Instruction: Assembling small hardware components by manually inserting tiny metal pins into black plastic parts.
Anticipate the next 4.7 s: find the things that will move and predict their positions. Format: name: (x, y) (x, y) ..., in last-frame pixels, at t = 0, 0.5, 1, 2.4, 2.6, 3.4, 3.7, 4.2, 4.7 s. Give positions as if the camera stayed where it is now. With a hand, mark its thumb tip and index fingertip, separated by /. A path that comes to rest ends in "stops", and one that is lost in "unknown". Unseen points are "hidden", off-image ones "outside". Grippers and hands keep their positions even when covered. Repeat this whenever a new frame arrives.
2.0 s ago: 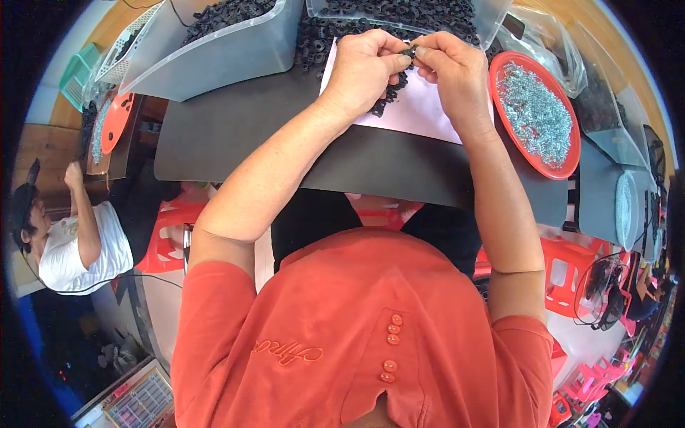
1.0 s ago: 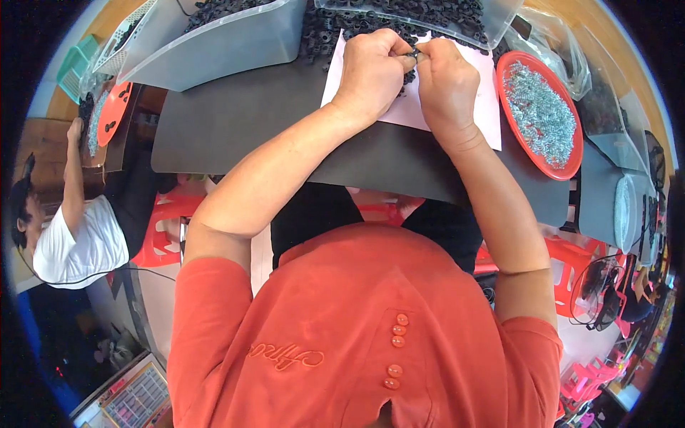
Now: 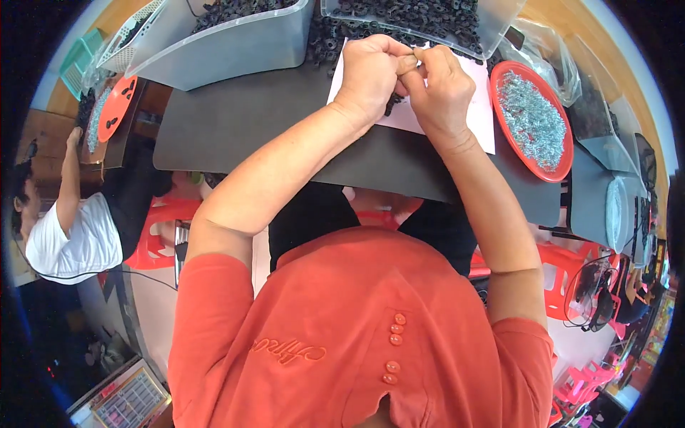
small black plastic part: hidden hidden hidden hidden hidden (426, 71) (430, 69) (395, 31) (399, 32)
left hand: (413, 54)/(414, 56) outside (437, 92)/(436, 82) (362, 70)/(361, 63) (371, 65)/(376, 52) (423, 69)/(420, 69) (431, 66)/(429, 68) (390, 29)/(392, 31) (395, 34)/(397, 36)
right hand: (405, 66)/(418, 59) (516, 28)/(516, 21) (492, 57)/(490, 48) (443, 76)/(441, 74) (442, 75)/(442, 75) (443, 70)/(440, 69) (441, 74)/(439, 64) (430, 65)/(428, 58) (429, 66)/(430, 62)

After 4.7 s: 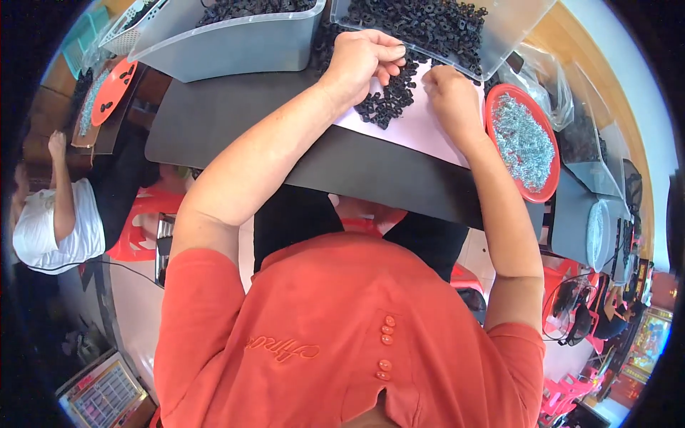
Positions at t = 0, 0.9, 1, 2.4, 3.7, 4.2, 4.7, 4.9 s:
small black plastic part: (405, 48) (402, 46) (404, 48) (415, 73) (414, 69) (417, 76) stops
small black plastic part: hidden hidden (408, 62) (420, 72) (421, 69) (422, 76) stops
left hand: (401, 50)/(402, 52) (396, 43)/(398, 42) (400, 47)/(401, 46) (412, 74)/(411, 76) (409, 73)/(408, 69) (414, 79)/(413, 78) stops
right hand: (429, 83)/(430, 79) (395, 71)/(392, 69) (413, 64)/(409, 64) (424, 77)/(422, 73) (421, 78)/(422, 73) (427, 82)/(423, 85) (423, 79)/(426, 76) (425, 80)/(428, 77)

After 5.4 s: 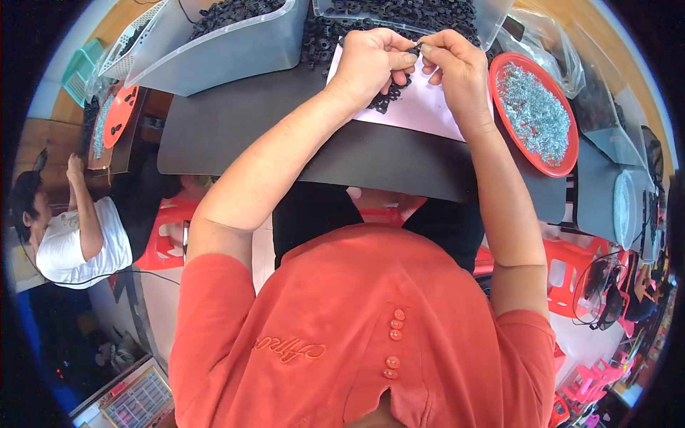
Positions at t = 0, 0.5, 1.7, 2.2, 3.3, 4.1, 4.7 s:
small black plastic part: (417, 49) (416, 50) (414, 55) (413, 58) (410, 61) (406, 52) (415, 45)
left hand: (414, 56)/(413, 53) (411, 56)/(410, 54) (409, 61)/(409, 58) (407, 63)/(408, 63) (404, 67)/(403, 64) (401, 57)/(400, 56) (411, 49)/(410, 56)
right hand: (427, 49)/(421, 49) (425, 49)/(417, 49) (423, 54)/(416, 56) (421, 60)/(417, 58) (417, 62)/(417, 65) (403, 64)/(411, 54) (403, 59)/(418, 53)

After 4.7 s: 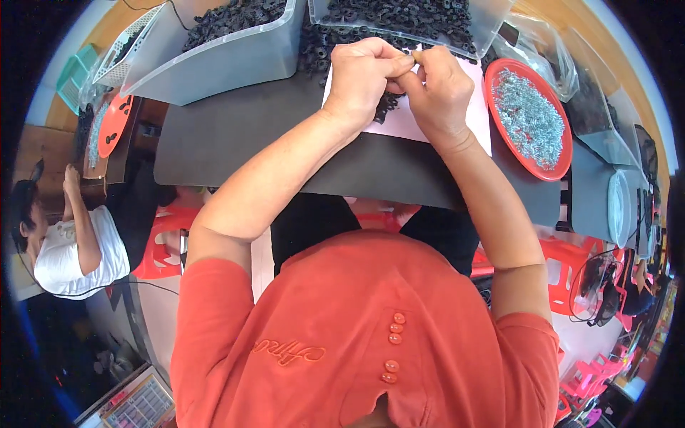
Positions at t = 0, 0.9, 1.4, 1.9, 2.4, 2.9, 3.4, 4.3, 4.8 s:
tiny metal pin: hidden hidden hidden hidden (436, 67) (447, 64) (409, 75) (439, 66) (436, 66)
left hand: (409, 59)/(408, 66) (439, 81)/(440, 67) (429, 97)/(427, 91) (430, 95)/(428, 91) (434, 75)/(427, 71) (397, 42)/(397, 39) (364, 49)/(360, 42) (416, 92)/(414, 84) (436, 70)/(429, 70)
right hand: (400, 69)/(416, 62) (523, 38)/(527, 35) (493, 36)/(497, 35) (479, 40)/(481, 38) (442, 65)/(446, 74) (448, 63)/(450, 72) (418, 76)/(417, 75) (446, 69)/(439, 66) (443, 68)/(437, 62)

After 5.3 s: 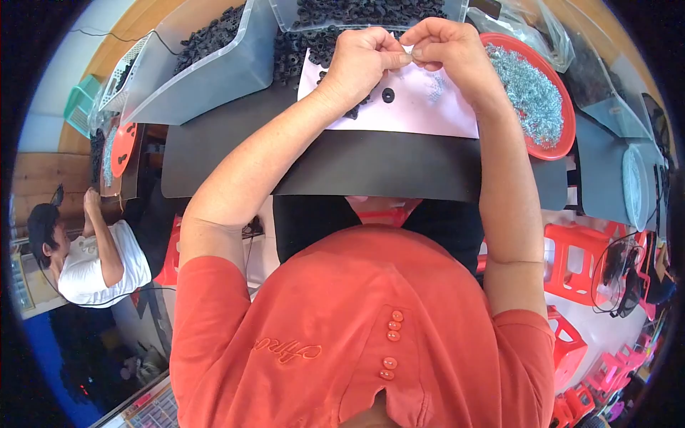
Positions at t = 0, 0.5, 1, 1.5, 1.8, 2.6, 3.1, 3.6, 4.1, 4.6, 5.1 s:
small black oval plastic part: (387, 95) (387, 95) (387, 95) (396, 63) (391, 51) (345, 29) (356, 35) (368, 43) (369, 43) stops
tiny metal pin: (410, 53) (411, 48) (412, 33) (406, 42) (398, 46) hidden hidden hidden hidden hidden hidden
left hand: (409, 59)/(401, 58) (403, 50)/(399, 56) (387, 92)/(399, 84) (398, 70)/(392, 62) (394, 54)/(391, 51) (348, 30)/(346, 33) (361, 36)/(358, 37) (373, 46)/(372, 42) (373, 46)/(373, 45) (374, 51)/(370, 49) (375, 52)/(374, 48)
right hand: (420, 51)/(407, 44) (422, 53)/(414, 49) (417, 38)/(413, 37) (412, 43)/(406, 42) (404, 44)/(400, 45) (406, 62)/(408, 58) (389, 64)/(390, 59) (387, 37)/(386, 34) (385, 37)/(382, 32) (384, 40)/(381, 36) (385, 44)/(377, 41)

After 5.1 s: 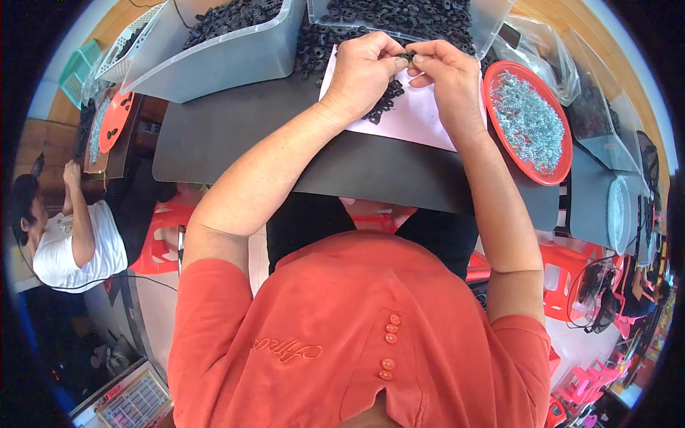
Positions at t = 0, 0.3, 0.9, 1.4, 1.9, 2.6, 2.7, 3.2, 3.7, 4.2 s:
left hand: (404, 61)/(403, 57) (403, 63)/(402, 60) (404, 68)/(402, 65) (401, 54)/(400, 57) (407, 56)/(405, 63) (401, 60)/(403, 70) (401, 60)/(403, 70) (399, 59)/(405, 71) (408, 57)/(406, 64) (406, 57)/(404, 63)
right hand: (416, 56)/(408, 51) (416, 60)/(407, 56) (416, 64)/(414, 60) (401, 66)/(408, 49) (403, 67)/(418, 56) (392, 76)/(412, 67) (391, 78)/(412, 70) (396, 77)/(413, 69) (403, 68)/(420, 60) (418, 49)/(415, 57)

